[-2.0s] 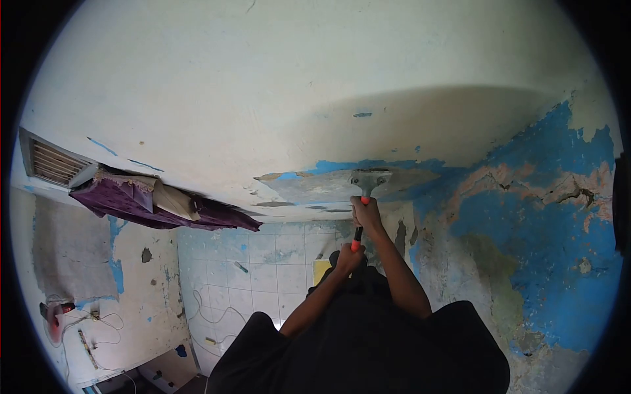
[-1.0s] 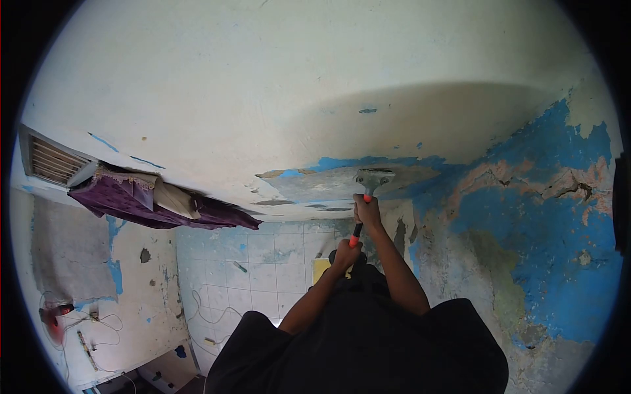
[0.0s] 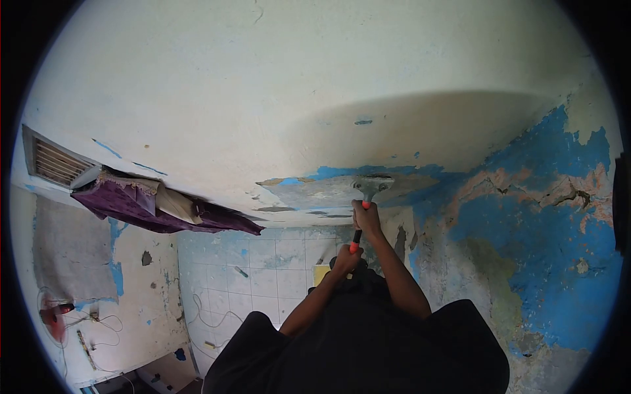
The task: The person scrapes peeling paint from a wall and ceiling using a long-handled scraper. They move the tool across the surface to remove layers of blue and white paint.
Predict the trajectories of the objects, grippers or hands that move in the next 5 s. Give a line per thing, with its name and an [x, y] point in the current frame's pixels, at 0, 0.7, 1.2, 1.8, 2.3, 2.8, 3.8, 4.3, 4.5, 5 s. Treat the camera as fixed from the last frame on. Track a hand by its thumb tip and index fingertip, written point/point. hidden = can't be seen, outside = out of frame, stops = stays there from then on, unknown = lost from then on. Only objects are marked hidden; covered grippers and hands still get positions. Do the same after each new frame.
metal paint scraper with black and orange handle: [366, 204] [365, 203] [363, 203] [365, 202] [367, 204] [370, 204] [353, 205] stops
right hand: [354, 201]/[358, 215] [351, 200]/[356, 213] [350, 202]/[355, 213] [350, 199]/[356, 210] [352, 204]/[358, 214] [356, 203]/[361, 214] [341, 203]/[344, 215] stops

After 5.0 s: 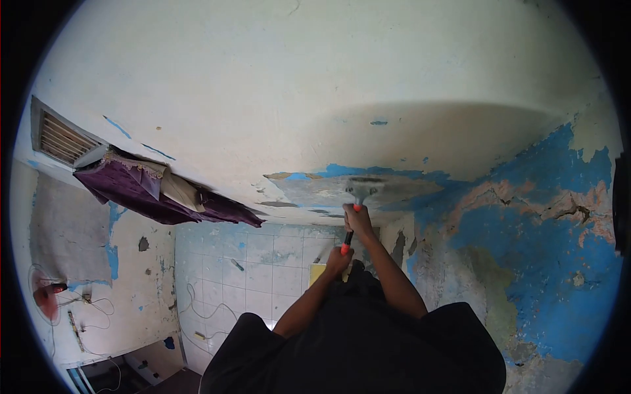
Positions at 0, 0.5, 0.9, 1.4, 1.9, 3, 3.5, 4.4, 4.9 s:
metal paint scraper with black and orange handle: [357, 208] [360, 204] [360, 204] [360, 205] [357, 205] [361, 204] [363, 203] [363, 205] [369, 191]
left hand: [351, 251]/[346, 258] [351, 250]/[346, 257] [349, 250]/[342, 257] [344, 250]/[339, 256] [343, 251]/[337, 257] [344, 246]/[339, 253] [347, 250]/[342, 256] [348, 254]/[342, 261] [357, 238]/[350, 247]
right hand: [345, 205]/[349, 217] [346, 203]/[352, 214] [346, 202]/[352, 213] [345, 204]/[352, 214] [342, 203]/[349, 214] [346, 202]/[353, 212] [349, 204]/[355, 214] [348, 204]/[356, 215] [352, 192]/[361, 203]

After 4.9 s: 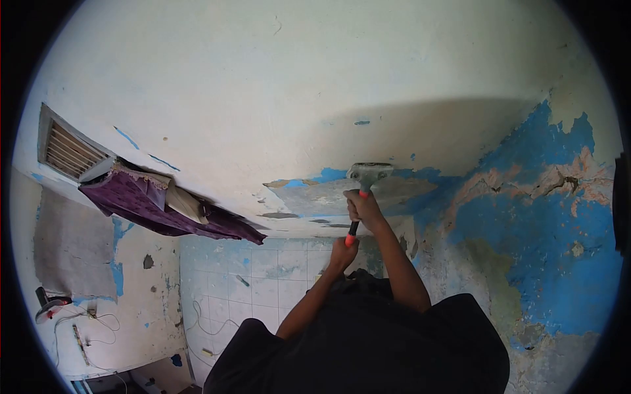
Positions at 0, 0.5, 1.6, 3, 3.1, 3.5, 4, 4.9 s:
metal paint scraper with black and orange handle: [364, 193] [362, 207] [358, 211] [355, 209] [354, 210] [351, 209] [352, 210] [360, 208]
left hand: [356, 240]/[350, 249] [360, 251]/[355, 259] [361, 255]/[359, 259] [364, 252]/[364, 257] [364, 253]/[364, 258] [360, 255]/[361, 258] [360, 256]/[361, 261] [355, 259]/[355, 264]
right hand: [346, 193]/[356, 204] [349, 215]/[353, 227] [351, 223]/[355, 237] [348, 224]/[354, 236] [347, 223]/[353, 235] [345, 223]/[350, 234] [345, 226]/[348, 239] [349, 221]/[356, 234]

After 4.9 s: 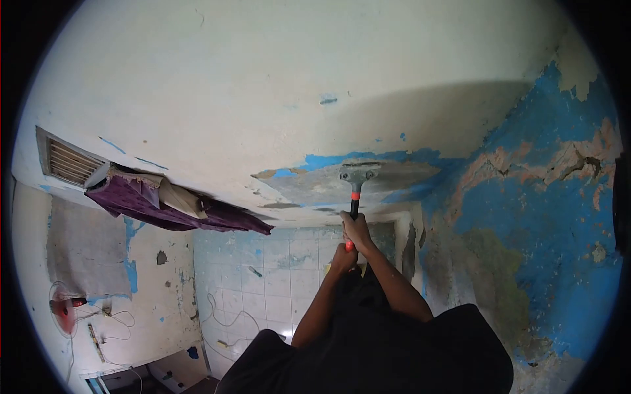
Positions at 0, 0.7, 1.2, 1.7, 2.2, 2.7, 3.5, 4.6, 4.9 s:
left hand: [354, 250]/[354, 255] [358, 249]/[357, 255] [360, 241]/[359, 248] [364, 245]/[362, 254] [365, 250]/[363, 257] [363, 243]/[363, 244] [373, 241]/[370, 237] stops

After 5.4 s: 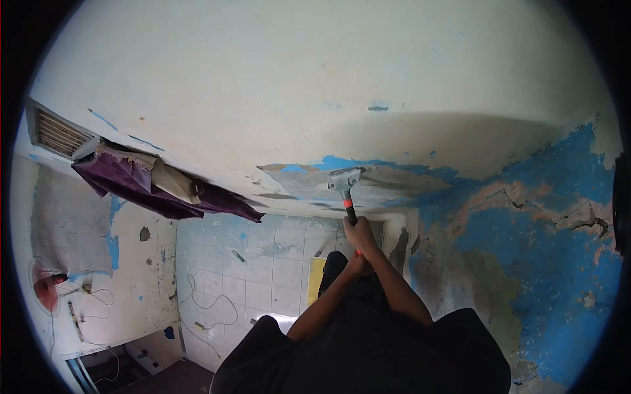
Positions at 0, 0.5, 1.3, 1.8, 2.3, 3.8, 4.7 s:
left hand: [372, 249]/[372, 244] [367, 250]/[367, 247] [356, 251]/[354, 256] [350, 250]/[346, 255] [349, 254]/[344, 261] [350, 250]/[347, 255] [346, 247]/[344, 252]

